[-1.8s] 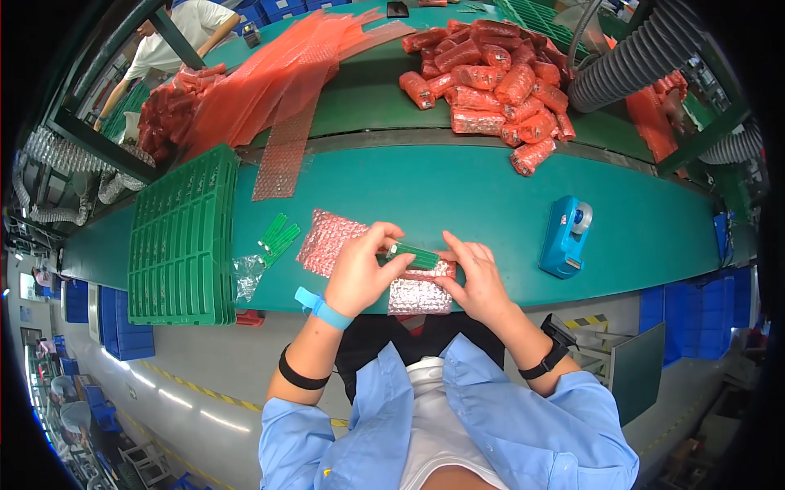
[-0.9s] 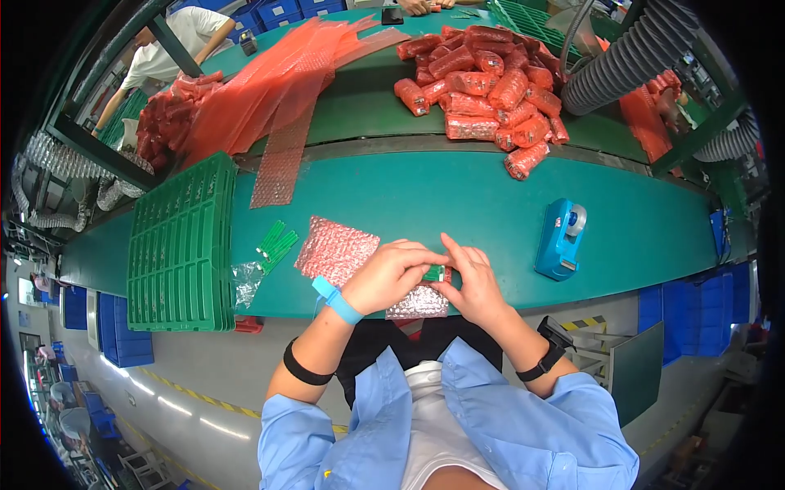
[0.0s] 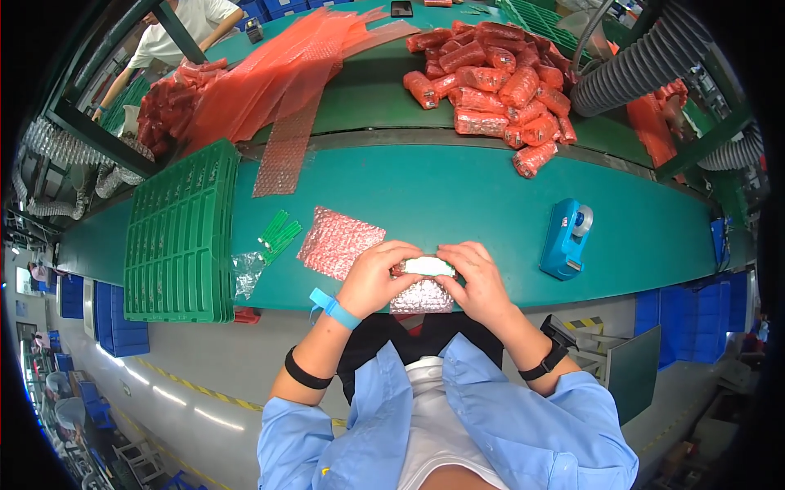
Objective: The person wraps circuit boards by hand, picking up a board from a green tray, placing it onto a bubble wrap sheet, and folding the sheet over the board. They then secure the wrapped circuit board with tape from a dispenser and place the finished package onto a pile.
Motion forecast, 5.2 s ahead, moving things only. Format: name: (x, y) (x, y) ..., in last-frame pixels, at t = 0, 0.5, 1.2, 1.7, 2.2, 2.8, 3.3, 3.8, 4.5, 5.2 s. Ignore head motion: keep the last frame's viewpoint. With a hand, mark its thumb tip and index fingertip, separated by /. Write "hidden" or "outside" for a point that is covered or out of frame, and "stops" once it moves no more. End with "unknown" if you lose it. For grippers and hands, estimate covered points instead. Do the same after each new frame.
small green circuit board: (286, 233) (286, 233) (286, 233) (286, 233) (286, 233) (287, 230) (424, 258) (420, 262) (427, 266) (429, 277)
left hand: (407, 284)/(408, 256) (408, 284)/(408, 251) (409, 287)/(411, 264) (409, 285)/(408, 268) (368, 268)/(362, 247) (277, 254)/(269, 239) (395, 272)/(402, 255) (401, 261)/(403, 253) (406, 268)/(404, 258) (405, 287)/(405, 271)
right hand: (427, 286)/(428, 260) (427, 284)/(427, 261) (431, 291)/(427, 272) (427, 287)/(427, 276) (430, 294)/(431, 275) (432, 293)/(434, 271) (428, 293)/(442, 233) (426, 293)/(436, 237) (424, 293)/(421, 268) (430, 289)/(425, 262)

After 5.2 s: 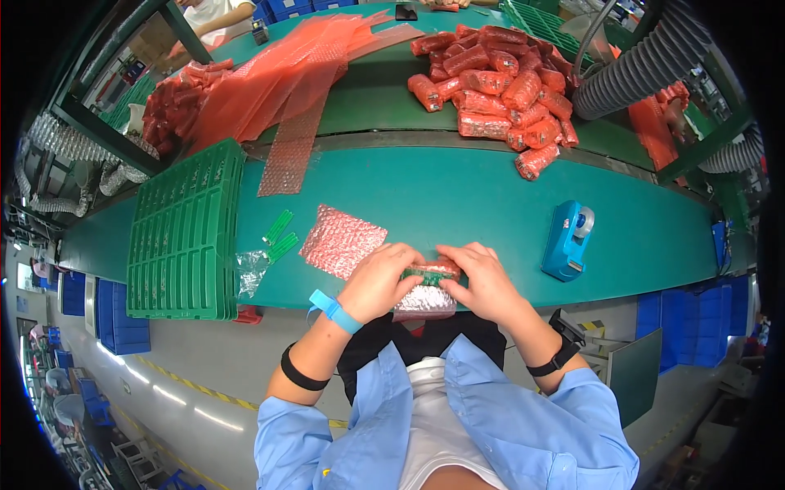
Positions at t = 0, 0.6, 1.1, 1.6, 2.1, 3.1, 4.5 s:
pink bubble wrap strip rolled into a bundle: (429, 274) (423, 257) (430, 261) (429, 257) (431, 254) (431, 255) (430, 260)
small green circuit board: (282, 246) (282, 246) (282, 246) (282, 246) (282, 246) (282, 246) (424, 246)
left hand: (408, 288)/(408, 272) (405, 270)/(405, 249) (402, 277)/(408, 257) (403, 272)/(405, 257) (404, 269)/(405, 253) (401, 267)/(398, 254) (411, 249)/(410, 243)
right hand: (432, 290)/(428, 263) (430, 273)/(428, 259) (431, 282)/(429, 261) (423, 356)/(425, 332) (426, 335)/(427, 340) (429, 267)/(431, 235) (421, 272)/(432, 222)

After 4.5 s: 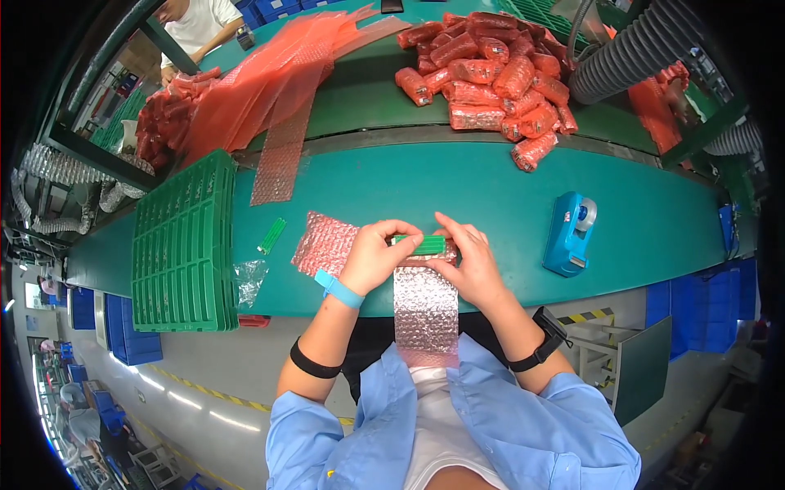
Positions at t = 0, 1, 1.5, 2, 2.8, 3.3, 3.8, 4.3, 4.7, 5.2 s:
pink bubble wrap strip rolled into a bundle: (427, 258) (425, 257) (418, 254) (419, 266) (426, 267) (419, 269) (420, 268) (425, 277) stops
small green circuit board: (272, 235) (272, 235) (272, 235) (272, 235) (273, 234) (273, 234) (369, 255) (423, 264) stops
left hand: (407, 248)/(405, 241) (399, 258)/(396, 242) (399, 270)/(398, 251) (399, 283)/(393, 248) (312, 248)/(300, 227) (265, 244)/(255, 232) (356, 258)/(348, 234) (400, 271)/(391, 248) (406, 268)/(404, 258) (406, 276)/(409, 261)
right hand: (418, 271)/(427, 219) (421, 266)/(423, 242) (422, 270)/(419, 248) (424, 284)/(416, 267) (432, 288)/(434, 260) (427, 287)/(429, 260) (425, 288)/(426, 259) stops

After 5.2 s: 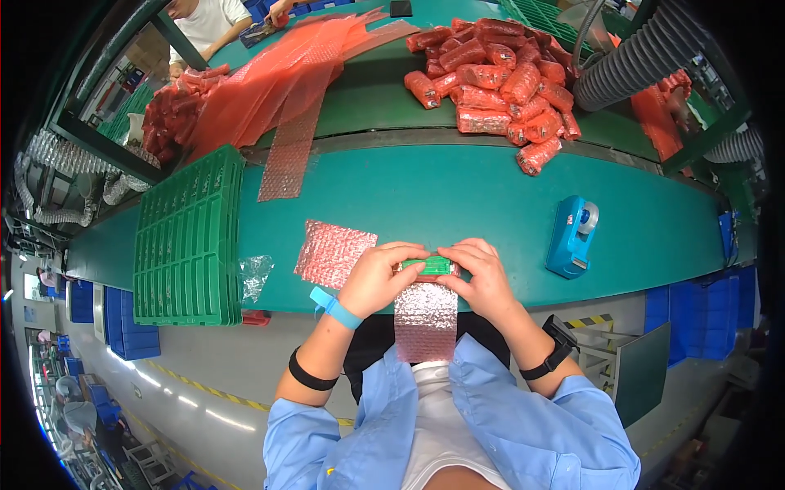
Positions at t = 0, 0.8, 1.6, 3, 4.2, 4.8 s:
pink bubble wrap strip rolled into a bundle: (427, 276) (423, 262) (438, 278) (433, 248) (543, 263) (541, 292)
left hand: (412, 275)/(415, 261) (410, 278)/(412, 251) (416, 300)/(414, 273) (439, 268)/(425, 237) (540, 290)/(543, 264) (515, 299)/(530, 279)
right hand: (428, 289)/(430, 256) (429, 281)/(429, 260) (433, 296)/(426, 268) (433, 276)/(446, 236) (560, 243)/(554, 254) (568, 283)/(559, 289)

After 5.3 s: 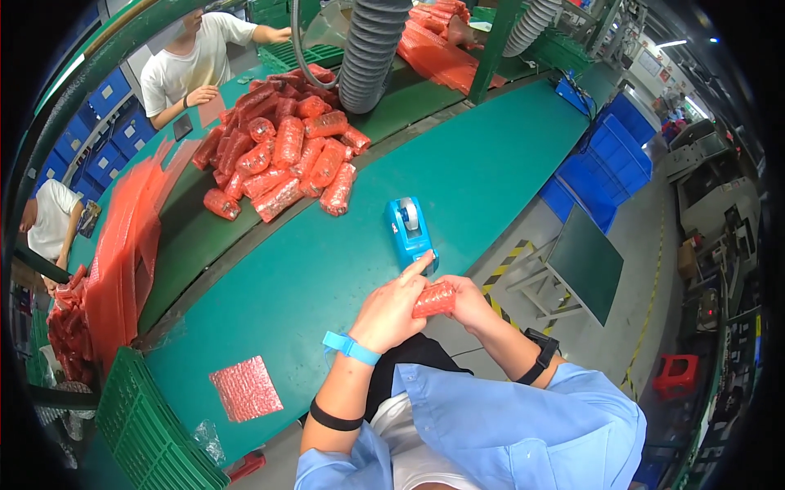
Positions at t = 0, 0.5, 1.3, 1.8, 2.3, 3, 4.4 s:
pink bubble wrap strip rolled into a bundle: (433, 300) (442, 299) (376, 334) (359, 354) (356, 394) (371, 355) (437, 299)
left hand: (408, 322)/(414, 299) (408, 311)/(411, 287) (398, 313)/(398, 285) (382, 331)/(393, 300) (367, 370)/(402, 342) (393, 349)/(386, 324) (398, 310)/(400, 290)
right hand: (419, 295)/(415, 297) (417, 286)/(415, 289) (402, 298)/(421, 297) (379, 299)/(407, 301) (365, 292)/(363, 278) (423, 234)/(424, 228) (413, 280)/(413, 285)

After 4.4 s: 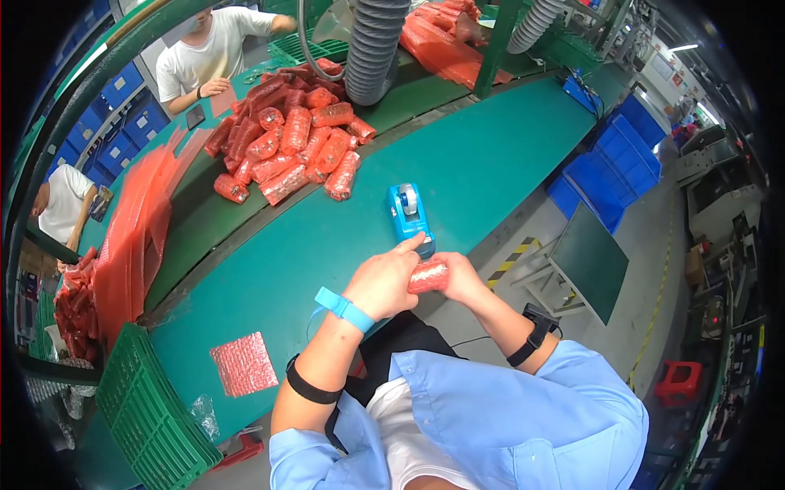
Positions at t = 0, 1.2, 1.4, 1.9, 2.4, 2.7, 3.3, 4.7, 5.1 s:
pink bubble wrap strip rolled into a bundle: (427, 277) (342, 274) (344, 272) (319, 295) (299, 287) (228, 226) stops
bunch of green circuit boards: hidden hidden hidden hidden hidden hidden hidden (145, 442) (237, 335)
left hand: (397, 297)/(400, 278) (363, 259)/(355, 242) (352, 252)/(351, 242) (307, 267)/(345, 250) (262, 322)/(258, 294) (253, 376)/(247, 352) (140, 437)/(131, 436) (149, 453)/(144, 454) (191, 376)/(181, 367)
right hand: (414, 270)/(414, 276) (366, 303)/(393, 298) (365, 301)/(390, 296) (354, 298)/(356, 305) (329, 279)/(319, 284) (292, 252)/(290, 239) (311, 301)/(308, 299) stops

